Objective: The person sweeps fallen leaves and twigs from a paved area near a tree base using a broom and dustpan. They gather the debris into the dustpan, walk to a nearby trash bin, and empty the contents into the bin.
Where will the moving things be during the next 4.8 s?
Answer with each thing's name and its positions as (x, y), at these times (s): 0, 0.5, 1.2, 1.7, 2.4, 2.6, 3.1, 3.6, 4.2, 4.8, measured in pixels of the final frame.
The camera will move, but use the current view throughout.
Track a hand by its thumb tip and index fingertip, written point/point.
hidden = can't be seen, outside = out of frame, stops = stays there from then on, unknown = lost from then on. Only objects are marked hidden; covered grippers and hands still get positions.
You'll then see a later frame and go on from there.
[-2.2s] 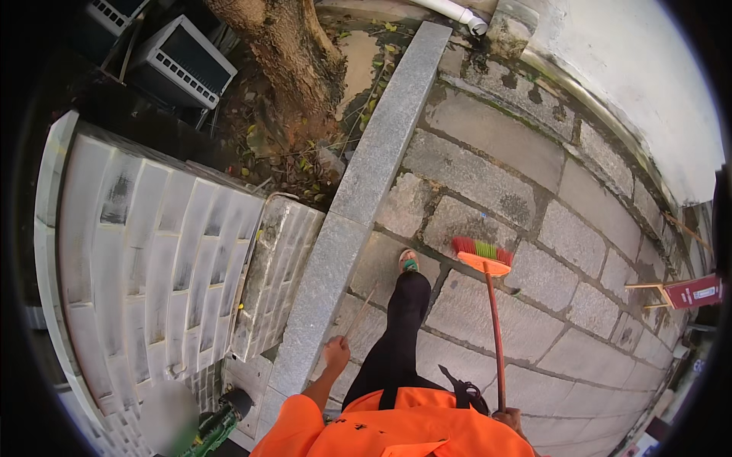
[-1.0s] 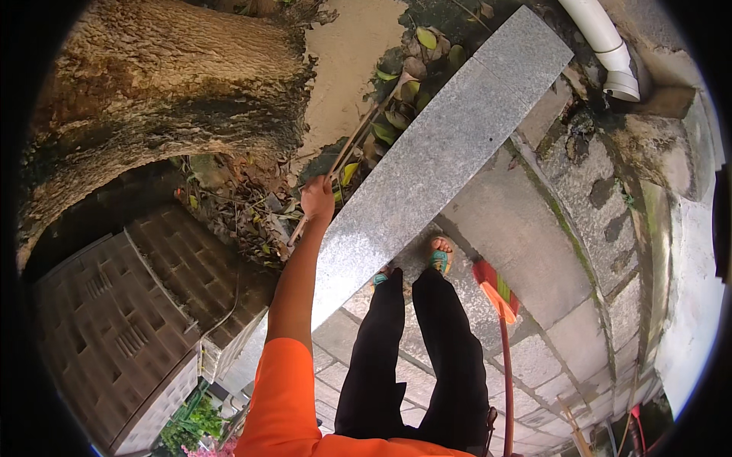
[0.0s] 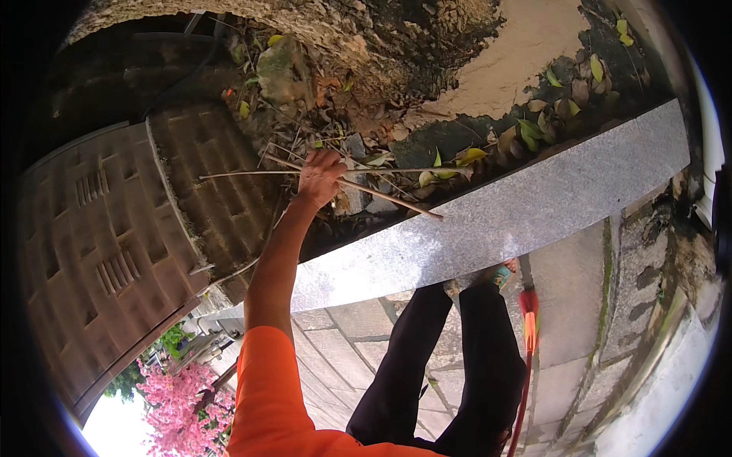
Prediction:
red broom with orange head: (528, 366) (534, 301) (524, 382) (555, 418) hidden hidden hidden hidden hidden hidden
bunch of dry twigs: (337, 175) (338, 168) (315, 148) (298, 191) (445, 255) (595, 84) hidden hidden hidden hidden
left hand: (335, 180)/(343, 170) (319, 159)/(321, 149) (303, 142)/(303, 138) (297, 205)/(288, 200) (515, 342)/(413, 262) (643, 201)/(540, 178) unknown
right hand: (511, 436)/(514, 436) (500, 421)/(503, 422) outside outside unknown

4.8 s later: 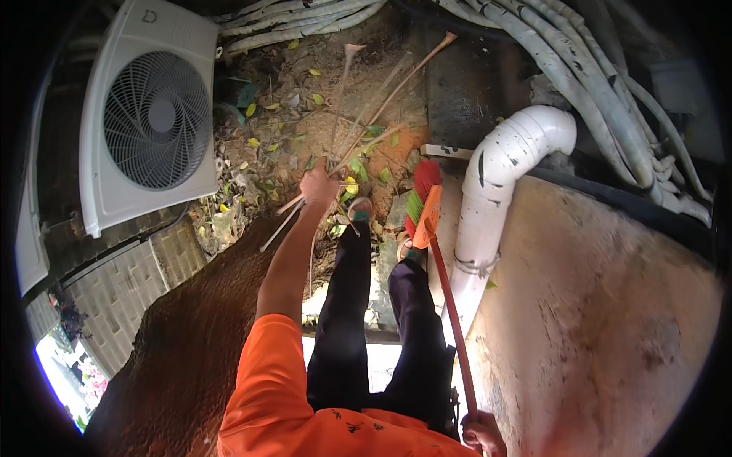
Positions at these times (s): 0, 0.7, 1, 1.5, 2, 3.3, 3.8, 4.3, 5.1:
red broom with orange head: (446, 286) (441, 263) (442, 259) (434, 264) (443, 280) (266, 377) (353, 366) (338, 368) (295, 416)
bunch of dry twigs: (334, 168) (369, 132) (365, 142) (276, 148) (217, 308) outside (270, 452) (311, 428) outside
left hand: (332, 174)/(325, 167) (367, 138)/(361, 130) (362, 149)/(357, 138) (289, 152)/(296, 139) (231, 329)/(224, 311) outside outside/(278, 445) (317, 430)/(307, 425) outside
right hand: (464, 428)/(465, 426) (456, 377)/(456, 380) (460, 381)/(459, 385) (471, 373)/(476, 378) (473, 327)/(474, 300) (367, 422)/(371, 415) (394, 390)/(372, 357) (389, 388)/(371, 370) (317, 440)/(321, 436)

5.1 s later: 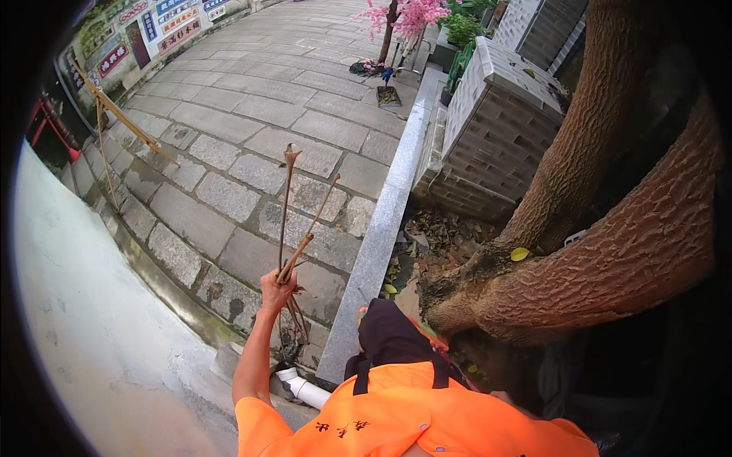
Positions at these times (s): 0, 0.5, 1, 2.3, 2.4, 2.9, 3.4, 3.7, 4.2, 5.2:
red broom with orange head: (435, 340) (410, 293) (405, 251) (340, 224) (318, 226) (306, 254) (353, 257) (371, 243) (354, 280) (419, 224)
bunch of dry twigs: (285, 272) (273, 195) (275, 161) (363, 119) (365, 121) (361, 132) (340, 126) (336, 123) (338, 130) (350, 121)
left hand: (295, 275)/(290, 278) (281, 198)/(275, 201) (279, 166)/(276, 165) (357, 124)/(353, 122) (360, 126)/(356, 124) (355, 137)/(352, 134) (337, 133)/(334, 131) (333, 132)/(329, 130) (336, 137)/(331, 135) (348, 124)/(343, 122)
right hand: (482, 398)/(476, 397) (453, 338)/(451, 340) (396, 294)/(398, 295) (298, 213)/(293, 212) (285, 211)/(280, 210) (280, 246)/(277, 249) (339, 255)/(338, 258) (363, 240)/(367, 243) (326, 280)/(335, 282) (411, 222)/(419, 228)

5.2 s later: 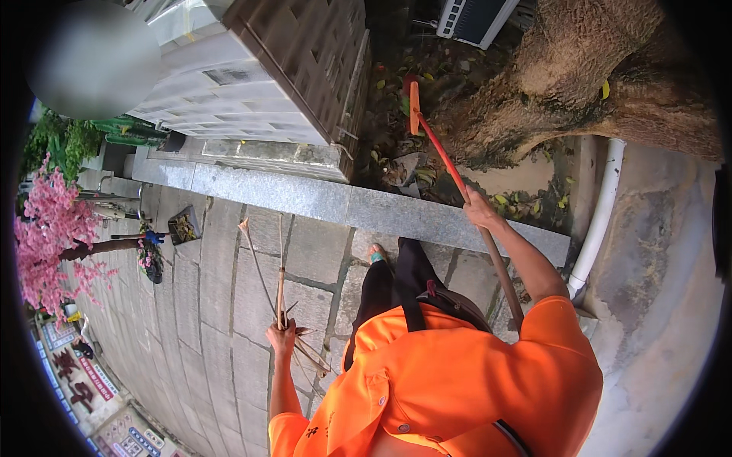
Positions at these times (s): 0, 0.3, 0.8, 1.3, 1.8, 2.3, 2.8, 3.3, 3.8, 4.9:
red broom with orange head: (463, 191) (441, 213) (450, 215) (482, 206) (478, 197) (472, 194) (477, 183) (485, 165) (514, 188) (461, 178)
bunch of dry twigs: (282, 316) (293, 311) (303, 318) (315, 323) (313, 329) (315, 331) (312, 328) (311, 324) (317, 321) (310, 327)
left hand: (291, 319)/(288, 326) (303, 312)/(299, 321) (312, 320)/(307, 325) (325, 324)/(321, 332) (324, 332)/(320, 340) (324, 332)/(320, 341) (324, 327)/(319, 336) (322, 326)/(319, 334) (329, 320)/(326, 328) (321, 328)/(321, 335)
right hand: (467, 205)/(465, 190) (449, 223)/(445, 218) (461, 225)/(455, 220) (492, 217)/(484, 209) (485, 210)/(474, 196) (487, 220)/(478, 203) (481, 196)/(473, 179) (489, 174)/(484, 168) (531, 200)/(521, 190) (466, 181)/(463, 177)

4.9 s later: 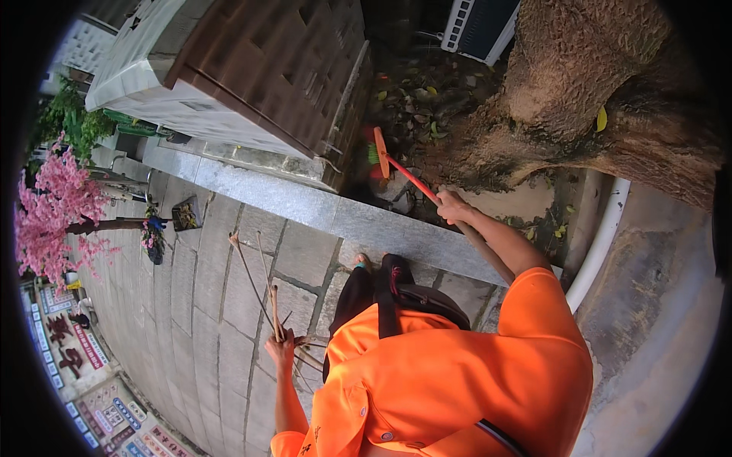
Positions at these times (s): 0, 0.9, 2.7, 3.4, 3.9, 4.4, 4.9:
red broom with orange head: (438, 202) (449, 194) (467, 195) (406, 253) (248, 284) (181, 248) (161, 236)
bunch of dry twigs: (278, 328) (280, 325) (282, 326) (261, 328) (208, 339) (150, 314) (117, 247)
left hand: (288, 330)/(287, 337) (287, 327)/(282, 334) (288, 323)/(285, 326) (269, 329)/(266, 333) (215, 341)/(215, 342) (153, 311)/(155, 315) (119, 245)/(120, 245)
right hand: (442, 206)/(441, 201) (453, 206)/(449, 195) (485, 242)/(483, 231) (413, 276)/(414, 276) (259, 302)/(260, 301) (205, 272)/(205, 270) (167, 272)/(166, 271)

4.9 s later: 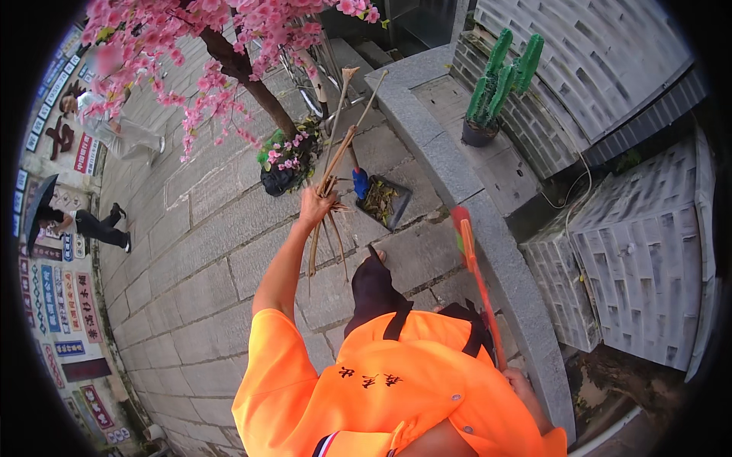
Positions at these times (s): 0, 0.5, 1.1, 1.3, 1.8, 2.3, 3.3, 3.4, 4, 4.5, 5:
red broom with orange head: (485, 299) (439, 307) (399, 378) (387, 399) (373, 451) outside outside outside outside outside outside
bunch of dry twigs: (325, 186) (341, 144) (368, 154) (392, 163) (522, 298) (575, 430) (607, 446) (606, 448) outside outside outside
long-handled black dustpan with blue joint: (381, 199) (381, 199) (381, 199) (381, 199) (448, 275) (504, 373) (557, 387) (556, 388) (554, 404) (544, 411) (546, 413)
left hand: (338, 191)/(334, 188) (346, 151)/(354, 137) (367, 163)/(372, 158) (386, 177)/(393, 172) (504, 315)/(514, 315) (563, 436)/(569, 433) (598, 449)/(602, 448) (598, 450)/(602, 448) outside outside outside
right hand: (498, 375)/(500, 374) (415, 395)/(420, 397) (355, 417)/(356, 425) (339, 422)/(339, 428) (322, 451)/(321, 453) outside outside outside outside outside outside

